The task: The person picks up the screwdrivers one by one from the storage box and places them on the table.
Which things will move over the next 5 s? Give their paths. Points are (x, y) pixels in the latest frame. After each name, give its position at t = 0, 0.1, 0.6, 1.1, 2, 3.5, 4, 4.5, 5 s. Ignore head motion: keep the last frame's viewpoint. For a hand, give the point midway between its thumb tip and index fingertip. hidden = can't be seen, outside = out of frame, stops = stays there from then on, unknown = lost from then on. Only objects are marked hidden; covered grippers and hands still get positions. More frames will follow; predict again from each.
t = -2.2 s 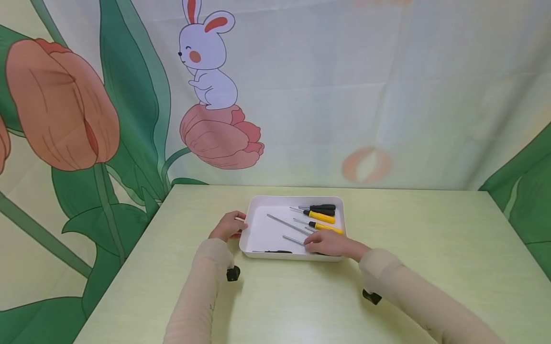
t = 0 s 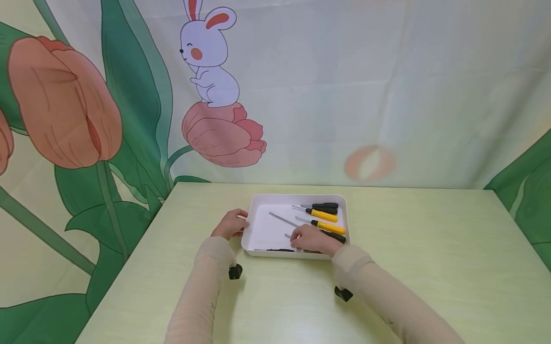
small black screwdriver: (275, 249) (275, 249) (275, 249) (275, 250) (279, 249) (306, 216) (328, 209) (349, 207) (363, 214)
right hand: (283, 237) (281, 237) (276, 240) (276, 241) (283, 241) (304, 219) (320, 211) (336, 210) (348, 216)

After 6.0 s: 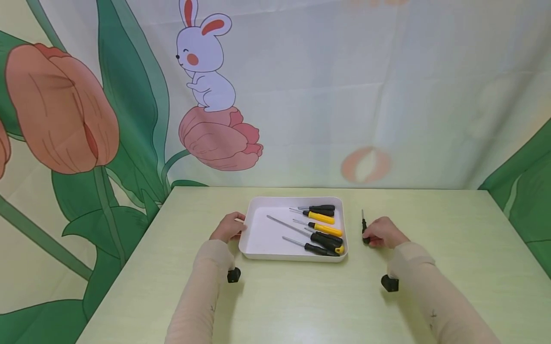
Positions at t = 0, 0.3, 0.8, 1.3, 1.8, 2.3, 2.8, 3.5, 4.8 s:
right hand: (349, 227) (348, 227) (349, 228) (348, 228) (355, 218) (351, 206) (338, 203) (312, 214) (302, 238)

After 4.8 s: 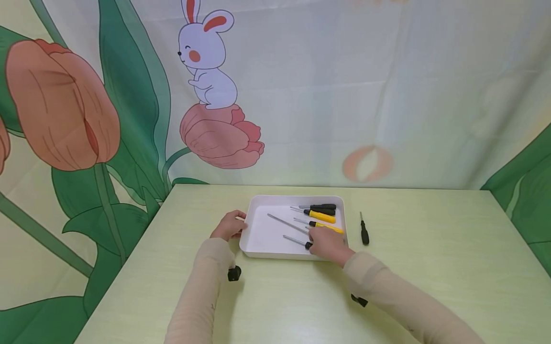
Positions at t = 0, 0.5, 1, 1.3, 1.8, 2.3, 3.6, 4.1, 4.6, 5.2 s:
medium black screwdriver: (310, 246) (310, 246) (309, 244) (307, 242) (308, 236) (312, 227) (340, 218) (358, 216) (370, 217) (374, 221)
right hand: (303, 238) (303, 237) (302, 237) (300, 236) (300, 232) (301, 223) (324, 211) (342, 210) (352, 213) (355, 215)

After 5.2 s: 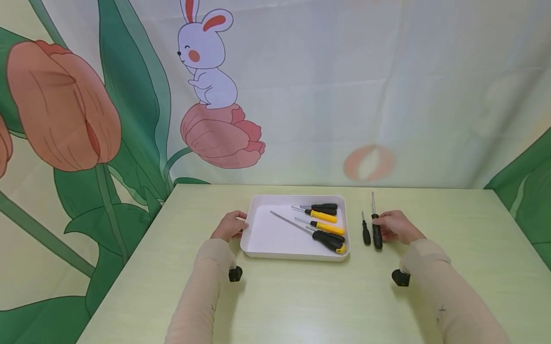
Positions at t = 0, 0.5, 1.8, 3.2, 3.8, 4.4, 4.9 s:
right hand: (356, 215) (356, 217) (357, 218) (329, 211) (312, 222) (308, 229) (309, 229)

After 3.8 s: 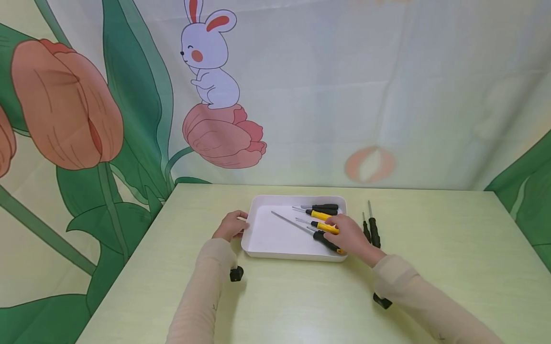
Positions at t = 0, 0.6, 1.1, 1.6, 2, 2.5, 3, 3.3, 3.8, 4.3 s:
long screwdriver with yellow-capped black handle: (310, 233) (310, 233) (310, 233) (311, 233) (310, 230) (309, 225) (316, 217) (322, 215) (332, 211) (348, 209)
right hand: (313, 223) (309, 230) (310, 230) (310, 229) (310, 229) (308, 225) (312, 220) (316, 218) (325, 215) (338, 214)

